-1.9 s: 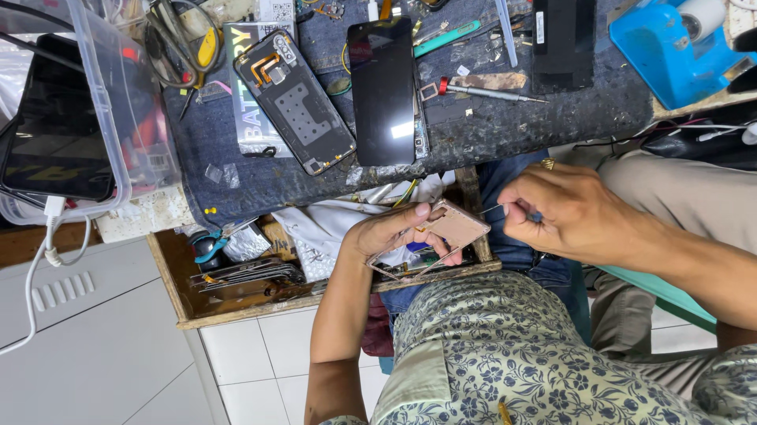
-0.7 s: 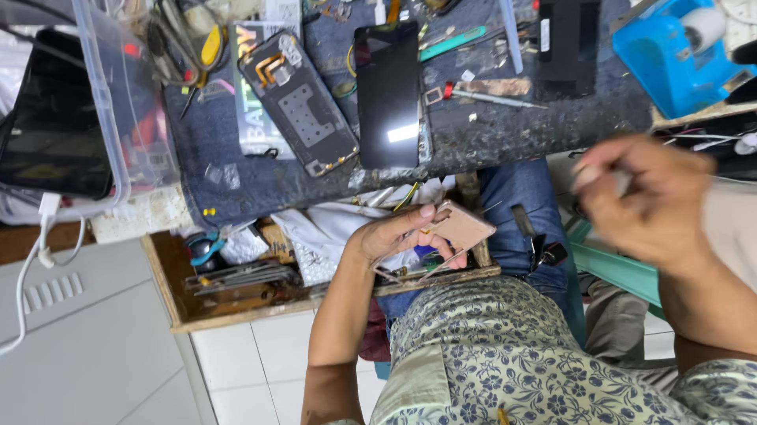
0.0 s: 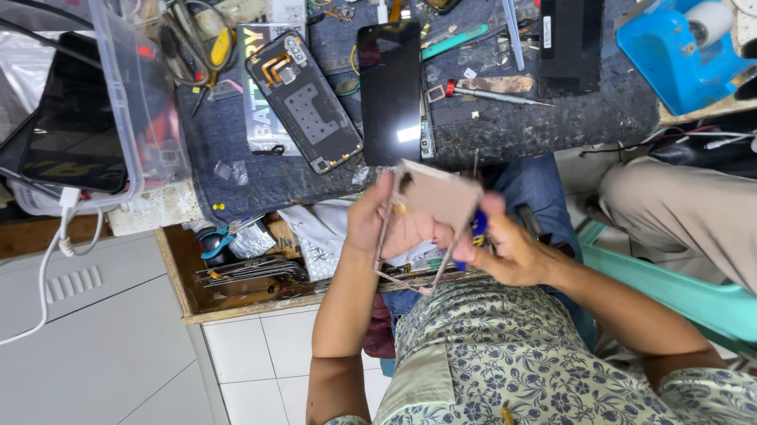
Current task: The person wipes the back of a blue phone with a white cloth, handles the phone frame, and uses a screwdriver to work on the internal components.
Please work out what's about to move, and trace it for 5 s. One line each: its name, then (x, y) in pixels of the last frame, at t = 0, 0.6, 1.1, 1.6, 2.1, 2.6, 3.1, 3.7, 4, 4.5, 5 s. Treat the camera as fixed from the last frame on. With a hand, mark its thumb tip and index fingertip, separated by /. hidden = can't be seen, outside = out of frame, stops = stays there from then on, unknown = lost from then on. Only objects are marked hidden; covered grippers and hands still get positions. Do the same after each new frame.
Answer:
rose-gold phone frame: (427, 226) (389, 153) stops
blue tool with thin metal shaft: (477, 230) (455, 235) (453, 229) (451, 229) (451, 230) (450, 233) (450, 238) (447, 243) stops
left hand: (379, 173)/(450, 180) (335, 112)/(415, 112) (345, 115)/(422, 121) (347, 118)/(425, 122) unknown
right hand: (462, 250)/(452, 214) (452, 248)/(444, 205) (450, 242)/(441, 201) (448, 244)/(440, 201) (448, 246)/(441, 201) (447, 250)/(439, 206) (447, 255)/(437, 212) (446, 258)/(437, 215) stops

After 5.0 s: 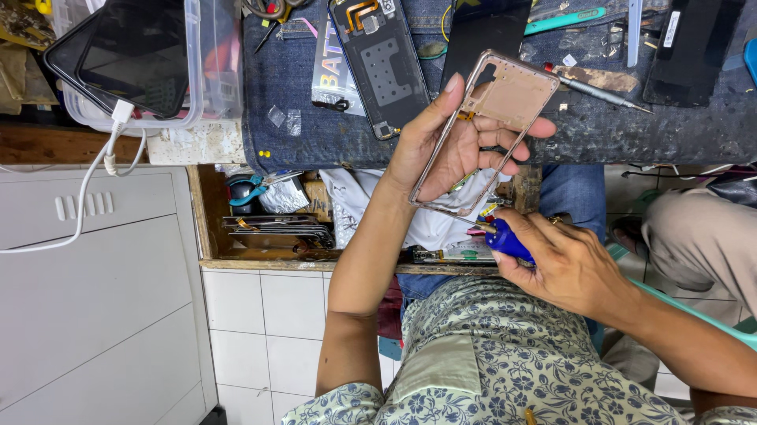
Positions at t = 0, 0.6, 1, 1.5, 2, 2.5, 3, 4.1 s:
rose-gold phone frame: (485, 135) (483, 133) (475, 127) (460, 119) (459, 129) (391, 97) (455, 138) (485, 213)
blue tool with thin metal shaft: (510, 241) (512, 236) (522, 239) (529, 236) (555, 221) (564, 224) (522, 217) (494, 245)
left hand: (450, 76)/(529, 102) (448, 77)/(526, 100) (431, 69)/(515, 87) (403, 64)/(499, 68) (402, 68)/(511, 86) (322, 60)/(445, 52) (398, 87)/(511, 103) (464, 169)/(528, 191)
right hand: (500, 257)/(501, 209) (500, 255)/(505, 206) (511, 255)/(508, 208) (505, 256)/(508, 207) (540, 229)/(533, 204) (542, 235)/(545, 200) (515, 234)/(516, 202) (589, 209)/(593, 179)

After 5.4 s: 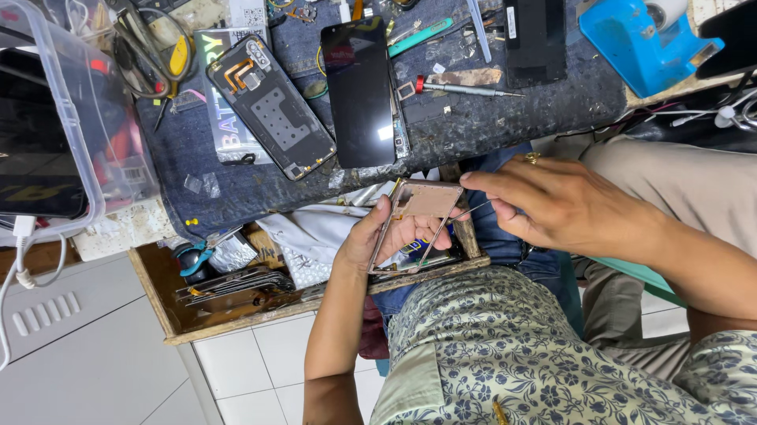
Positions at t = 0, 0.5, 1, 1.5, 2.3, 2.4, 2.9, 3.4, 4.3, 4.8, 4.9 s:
rose-gold phone frame: (415, 227) (421, 228) (420, 227) (420, 231) (407, 229) (407, 226) (328, 137) (319, 136) (355, 113) (363, 110) (363, 109)
blue tool with thin metal shaft: (414, 254) (414, 254) (414, 254) (414, 254) (414, 254) (414, 254) (482, 209) (460, 240) (457, 197) (469, 227) (466, 227)
left hand: (381, 198)/(451, 196) (390, 202)/(457, 198) (388, 203)/(454, 200) (387, 205)/(456, 206) (368, 203)/(439, 206) (365, 199)/(437, 204) (245, 144)/(342, 85) (243, 153)/(323, 89) (297, 135)/(386, 96) (304, 122)/(394, 109) (308, 121)/(394, 108)
right hand: (498, 215)/(473, 179) (503, 209)/(489, 169) (522, 191)/(519, 165) (506, 219)/(489, 193) (459, 251)/(458, 215) (442, 256)/(441, 211) (487, 214)/(477, 179) (459, 252)/(453, 222) (446, 212)/(454, 175) (473, 242)/(470, 201) (470, 242)/(467, 202)

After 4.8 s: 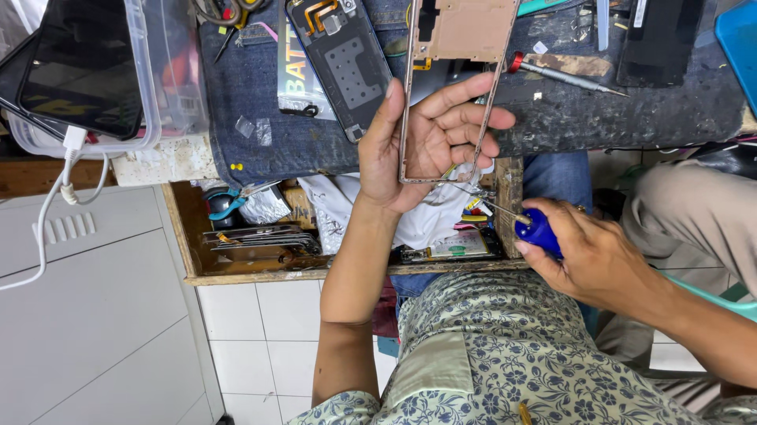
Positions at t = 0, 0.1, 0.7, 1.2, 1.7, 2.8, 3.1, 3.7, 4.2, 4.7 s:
rose-gold phone frame: (455, 80) (456, 80) (458, 80) (470, 97) (473, 100) (469, 97) (470, 97) (473, 97) stops
blue tool with thin metal shaft: (539, 233) (535, 232) (531, 229) (548, 219) (546, 219) (546, 217) (545, 218) (540, 218) stops
left hand: (388, 80)/(488, 87) (392, 80)/(488, 86) (394, 82)/(490, 86) (409, 81)/(499, 104) (414, 83)/(502, 108) (409, 83)/(497, 103) (409, 84)/(497, 104) (412, 85)/(500, 103) (409, 85)/(499, 96) (413, 85)/(503, 97)
right hand: (524, 247)/(532, 204) (520, 246)/(528, 205) (515, 245)/(524, 202) (533, 240)/(539, 189) (533, 241)/(539, 192) (533, 238)/(541, 192) (532, 240)/(539, 191) (527, 238)/(534, 190) stops

